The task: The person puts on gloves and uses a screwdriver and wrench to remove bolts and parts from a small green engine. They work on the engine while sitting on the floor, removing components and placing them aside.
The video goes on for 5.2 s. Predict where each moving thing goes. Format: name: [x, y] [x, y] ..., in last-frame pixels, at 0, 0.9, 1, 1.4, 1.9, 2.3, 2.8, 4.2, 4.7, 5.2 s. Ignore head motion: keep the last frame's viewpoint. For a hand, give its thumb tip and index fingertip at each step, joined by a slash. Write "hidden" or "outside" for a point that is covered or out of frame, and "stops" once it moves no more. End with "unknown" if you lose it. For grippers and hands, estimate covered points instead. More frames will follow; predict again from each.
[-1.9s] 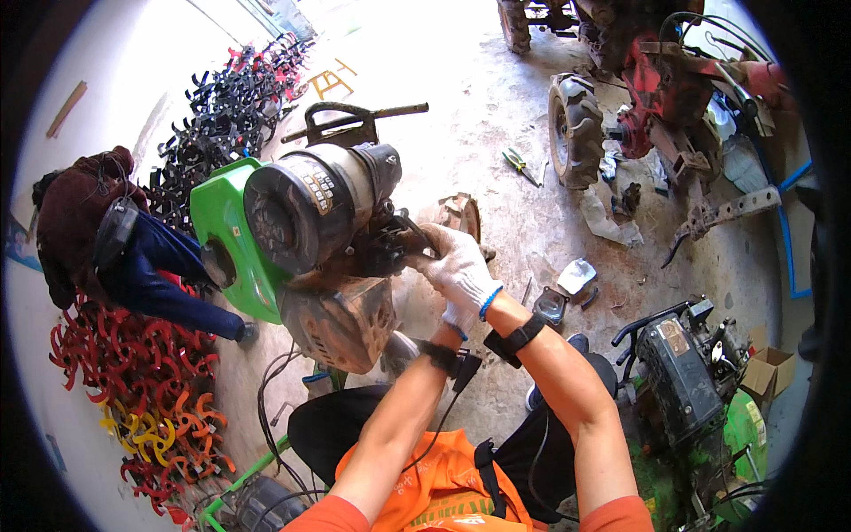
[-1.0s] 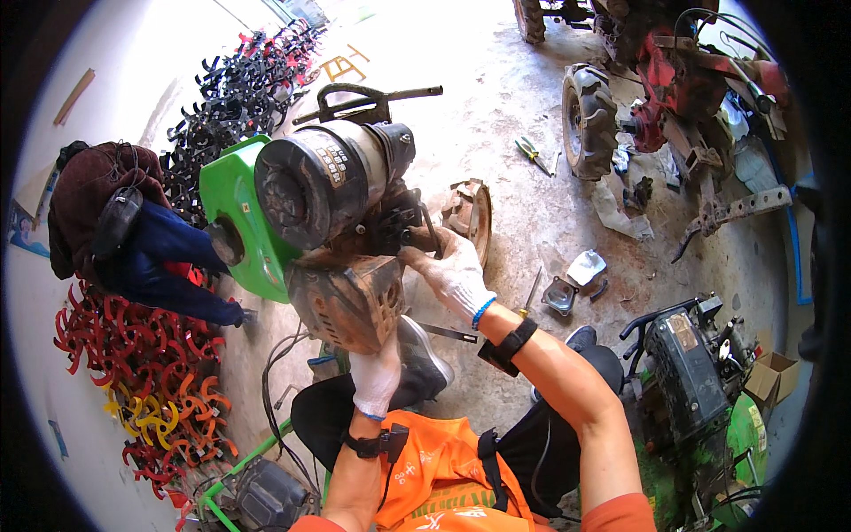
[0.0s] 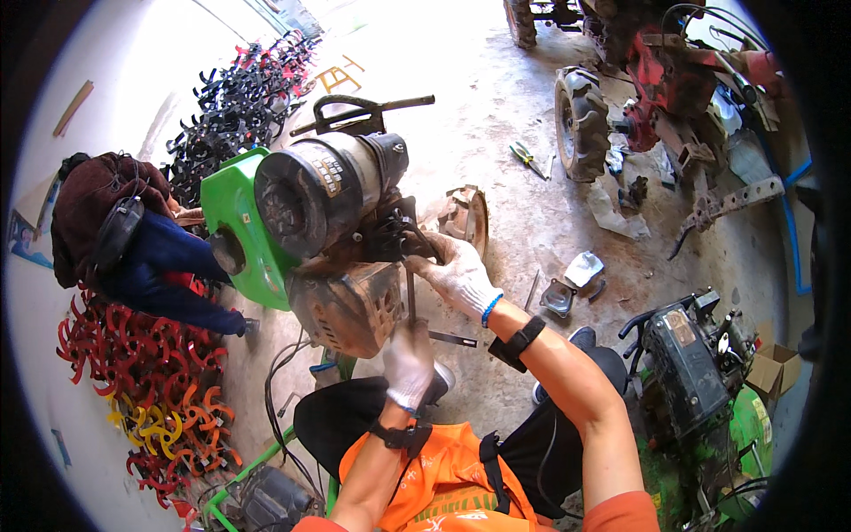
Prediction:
black ring wrench: [411, 295] hidden hidden hidden [422, 290] [405, 287] [431, 283] [624, 244] [625, 234] [643, 212]
yellow-handled screwdriver: [528, 301] [528, 301] [528, 301] [528, 301] [528, 301] [528, 301] [528, 301] [524, 311] [510, 316] [552, 314]
left hand: [422, 322]/[419, 319] [469, 301]/[464, 292] [485, 278]/[482, 270] [459, 295]/[461, 286] [436, 316]/[439, 320] [410, 328]/[410, 326] [458, 296]/[464, 301] [522, 335]/[522, 332] [526, 340]/[520, 333] [528, 347]/[547, 317]
right hand: [409, 261]/[408, 240] [407, 257]/[407, 243] [413, 252]/[414, 234] [416, 258]/[412, 239] [415, 256]/[412, 240] [409, 257]/[409, 244] [411, 257]/[409, 239] [623, 230]/[597, 228] [622, 217]/[594, 219] [658, 186]/[640, 183]

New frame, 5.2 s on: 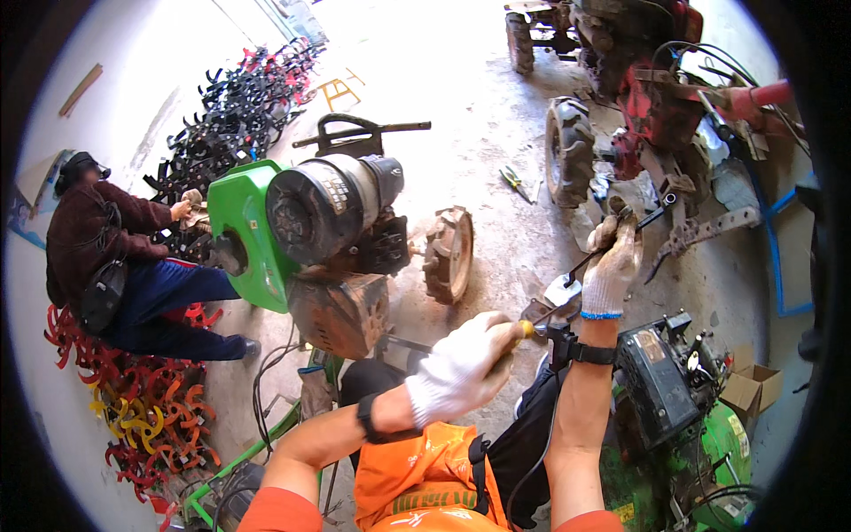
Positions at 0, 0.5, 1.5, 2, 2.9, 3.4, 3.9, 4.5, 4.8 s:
black ring wrench: [617, 239] [492, 177] [484, 149] [484, 158] [495, 187] [487, 200] [476, 200] [495, 207] [503, 212]
yellow-handled screwdriver: [527, 329] [306, 54] hidden hidden hidden hidden [302, 87] [365, 101] [382, 101]
finned metal flywheel: hidden [315, 175] [315, 175] [315, 175] [317, 171] [314, 151] [313, 151] [317, 143] [318, 140]
left hand: [503, 357]/[522, 330] [272, 81]/[237, 56] [350, 162]/[378, 151] [408, 179]/[415, 174] [432, 165]/[433, 165] [352, 186]/[374, 176] [278, 197]/[307, 179] [402, 172]/[416, 159] [424, 167]/[433, 156]
right hand: [633, 216]/[616, 212] [513, 153]/[489, 152] [492, 133]/[467, 130] [491, 142]/[465, 142] [495, 172]/[481, 175] [487, 180]/[465, 189] [474, 184]/[460, 193] [492, 190]/[476, 200] [502, 193]/[478, 201]

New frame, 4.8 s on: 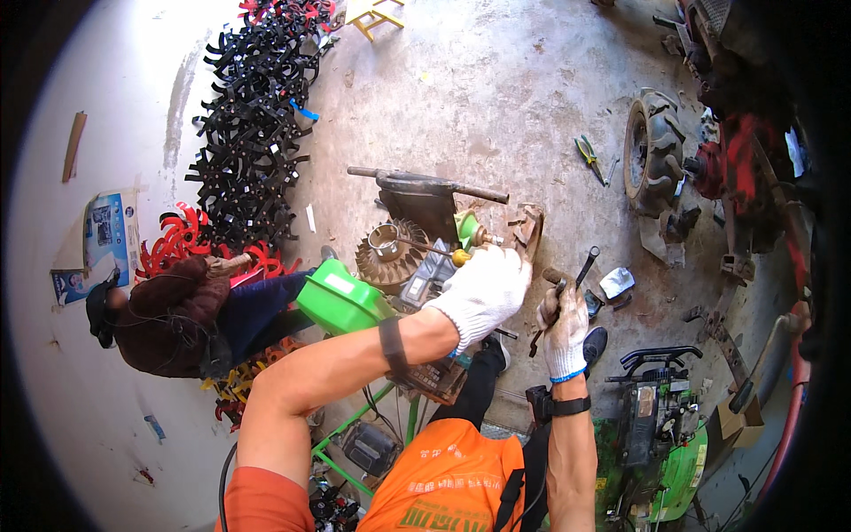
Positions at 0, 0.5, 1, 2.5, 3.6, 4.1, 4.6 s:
black ring wrench: [566, 298] [567, 296] [560, 297] [551, 306] [562, 311] [558, 314] [512, 316]
yellow-handled screwdriver: [459, 257] [442, 237] hidden [406, 291] hidden [371, 291] [412, 224]
left hand: [501, 286]/[510, 267] [488, 254]/[489, 248] [470, 269]/[475, 261] [403, 341]/[428, 318] [410, 306]/[428, 296] [339, 331]/[366, 325] [407, 237]/[424, 202]
right hand: [570, 280]/[547, 274] [569, 278]/[546, 274] [561, 278]/[540, 275] [550, 290]/[534, 288] [557, 302]/[542, 298] [555, 304]/[538, 306] [484, 320]/[493, 311]

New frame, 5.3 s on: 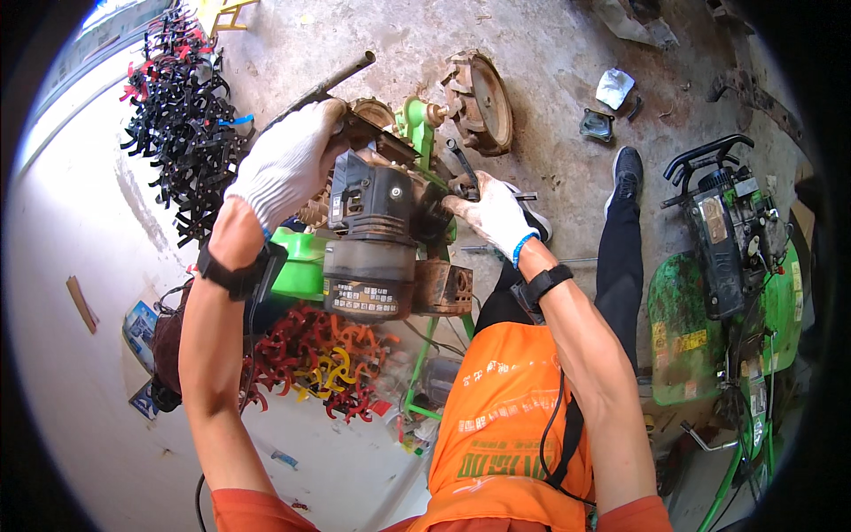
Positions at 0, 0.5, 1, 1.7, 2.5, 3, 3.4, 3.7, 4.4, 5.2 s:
yellow-handled screwdriver: [276, 200] [288, 223] [271, 233] [267, 176] [295, 164] hidden hidden hidden [290, 239] hidden
finned metal flywheel: [316, 202] [315, 187] [319, 186] [324, 184] [332, 181] [325, 183] [327, 177] [328, 173] [316, 188] [326, 186]
left hand: [337, 148]/[340, 115] [273, 273]/[286, 246] [254, 276]/[248, 253] [239, 184]/[227, 141] [273, 158]/[273, 112] [317, 131]/[316, 93] [351, 158]/[359, 126] [319, 232]/[332, 195] [285, 290]/[295, 273] [326, 129]/[320, 106]
right hand: [447, 201]/[468, 183] [441, 202]/[456, 185] [439, 208]/[461, 178] [435, 209]/[443, 193] stops

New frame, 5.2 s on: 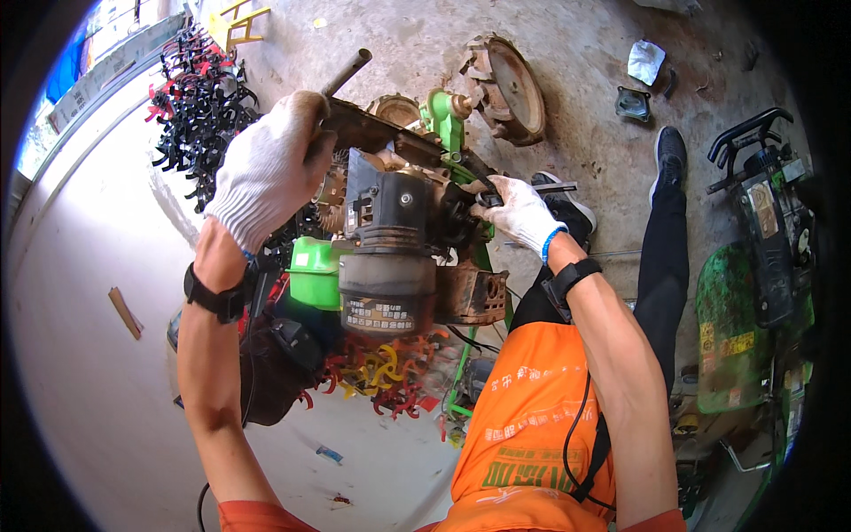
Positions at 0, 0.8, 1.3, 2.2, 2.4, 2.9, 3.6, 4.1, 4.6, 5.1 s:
yellow-handled screwdriver: hidden [311, 236] [293, 272] [313, 228] [318, 216] [311, 194] [325, 203] [304, 254] [290, 256] [283, 193]
left hand: [326, 138]/[317, 115] [309, 285]/[314, 274] [286, 312]/[284, 301] [334, 199]/[337, 181] [317, 261]/[322, 242] [300, 215]/[298, 188] [327, 250]/[333, 220] [299, 300]/[299, 284] [281, 297]/[268, 273] [274, 207]/[262, 187]

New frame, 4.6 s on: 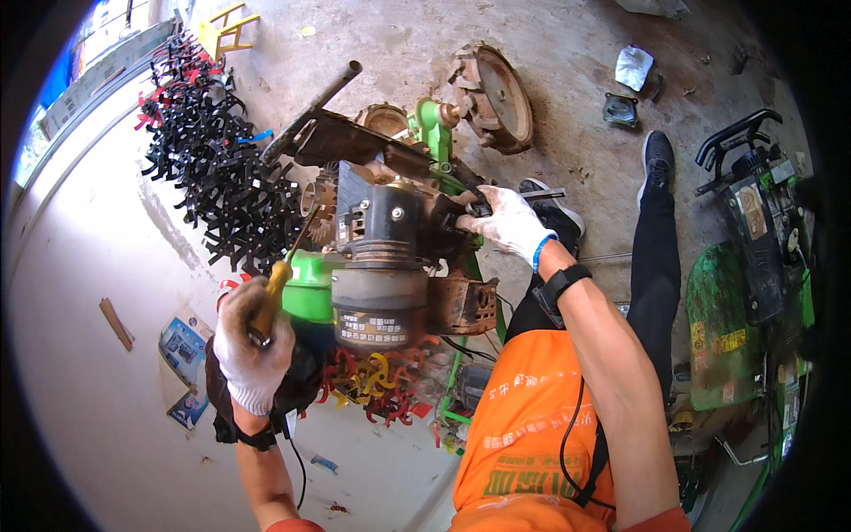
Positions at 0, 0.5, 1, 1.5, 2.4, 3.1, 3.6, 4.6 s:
yellow-handled screwdriver: [282, 270] [274, 208] [286, 246] [296, 275] [281, 252] [280, 183] [282, 226] [286, 274]
left hand: [274, 311]/[260, 288] [266, 222]/[253, 201] [324, 202]/[318, 178] [295, 322]/[301, 314] [264, 298]/[247, 270] [271, 158]/[250, 158] [333, 140]/[310, 137] [284, 312]/[274, 302]

